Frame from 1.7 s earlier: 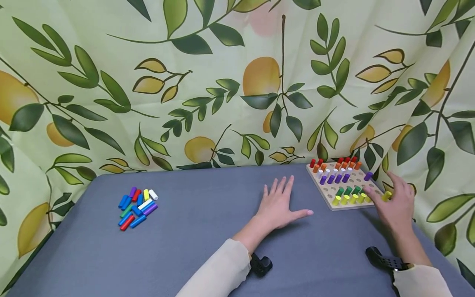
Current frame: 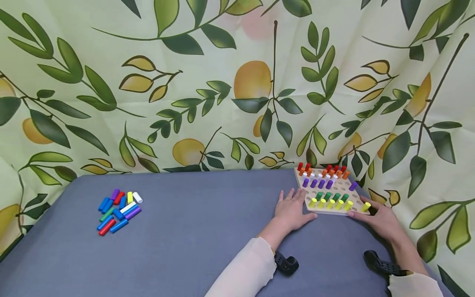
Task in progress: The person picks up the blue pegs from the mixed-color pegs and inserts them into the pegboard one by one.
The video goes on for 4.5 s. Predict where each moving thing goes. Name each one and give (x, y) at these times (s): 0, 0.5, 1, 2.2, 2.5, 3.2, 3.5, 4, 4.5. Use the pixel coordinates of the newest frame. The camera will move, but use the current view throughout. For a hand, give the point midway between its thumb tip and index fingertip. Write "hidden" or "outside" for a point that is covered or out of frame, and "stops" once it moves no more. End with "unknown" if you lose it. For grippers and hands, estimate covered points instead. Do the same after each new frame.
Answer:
wooden pegboard with colored pegs: (332, 191) (329, 191) (320, 192) (284, 194) (271, 194) (237, 194) (225, 194) (216, 194) (216, 194)
left hand: (315, 203) (311, 204) (303, 204) (264, 207) (251, 208) (217, 211) (202, 211) (193, 209) (190, 210)
right hand: (362, 205) (358, 206) (350, 206) (313, 209) (300, 208) (264, 206) (251, 206) (243, 207) (243, 207)

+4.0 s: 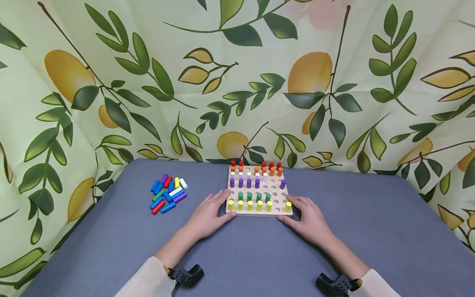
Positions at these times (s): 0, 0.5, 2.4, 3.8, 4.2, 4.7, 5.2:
blue peg: (178, 195) (178, 195) (178, 195) (180, 194) (184, 190) (203, 178) (224, 174)
left hand: (235, 203) (232, 203) (184, 192) (184, 196) (189, 192) (209, 181) (228, 176)

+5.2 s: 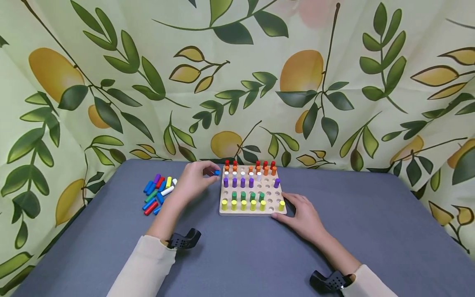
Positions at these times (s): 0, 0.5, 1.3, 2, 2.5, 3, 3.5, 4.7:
blue peg: (217, 173) (220, 177) (225, 184) (225, 186) stops
left hand: (221, 175) (224, 180) (230, 187) (230, 189) (229, 190) (230, 189) (230, 189) (189, 194)

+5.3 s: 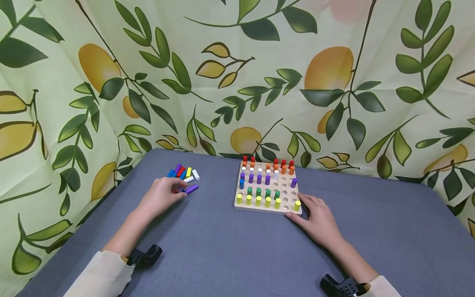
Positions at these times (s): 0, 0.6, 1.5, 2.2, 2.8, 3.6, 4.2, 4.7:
blue peg: hidden (182, 195) (194, 197) (210, 190) (227, 184) (231, 180) (235, 175) (239, 171)
left hand: (187, 192) (184, 196) (195, 199) (213, 191) (230, 186) (234, 182) (239, 176) (242, 174)

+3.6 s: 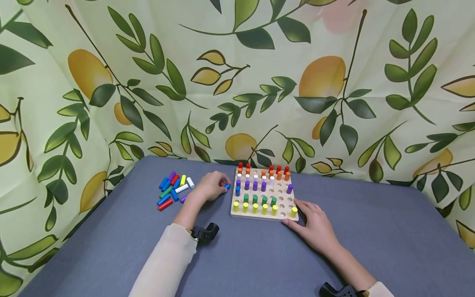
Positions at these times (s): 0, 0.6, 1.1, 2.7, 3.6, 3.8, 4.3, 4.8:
blue peg: (227, 186) (231, 181) (235, 177) (245, 185) (247, 190) stops
left hand: (229, 189) (234, 183) (238, 181) (250, 188) (251, 189) (251, 188) (251, 192) (249, 192)

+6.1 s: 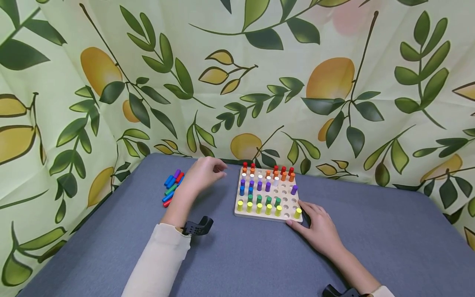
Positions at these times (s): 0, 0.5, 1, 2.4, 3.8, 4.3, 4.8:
blue peg: (168, 181) (168, 181) hidden hidden (171, 177) (174, 171) (196, 169)
left hand: (228, 173) (214, 170) (198, 167) (173, 172) (173, 181) (176, 170) (198, 170)

